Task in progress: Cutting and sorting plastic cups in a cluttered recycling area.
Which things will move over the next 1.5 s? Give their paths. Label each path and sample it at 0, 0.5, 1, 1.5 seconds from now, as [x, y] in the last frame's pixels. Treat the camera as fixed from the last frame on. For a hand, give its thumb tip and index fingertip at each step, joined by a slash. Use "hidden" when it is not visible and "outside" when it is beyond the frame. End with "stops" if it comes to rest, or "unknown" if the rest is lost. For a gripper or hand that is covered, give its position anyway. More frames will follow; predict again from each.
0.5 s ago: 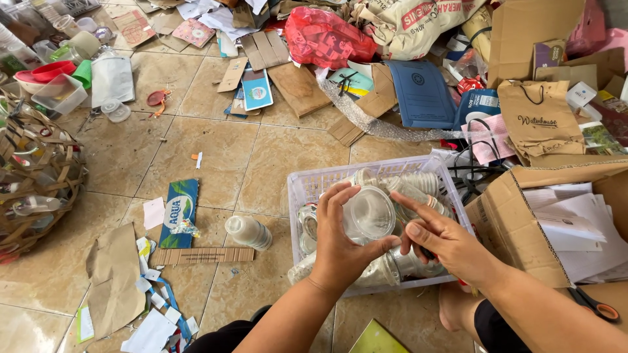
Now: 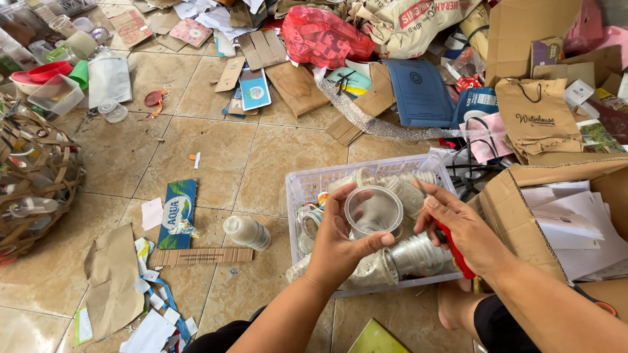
clear plastic cup: [372, 213] [400, 210] [365, 219] [363, 225]
red utility knife: [452, 245] [455, 224] [438, 249] [390, 252]
left hand: [390, 242]/[357, 187] [395, 270]/[360, 208] [386, 259]/[366, 194] [364, 234]/[367, 193]
right hand: [429, 202]/[410, 188] [425, 204]/[428, 204] [414, 219]/[397, 214] [390, 258]/[370, 234]

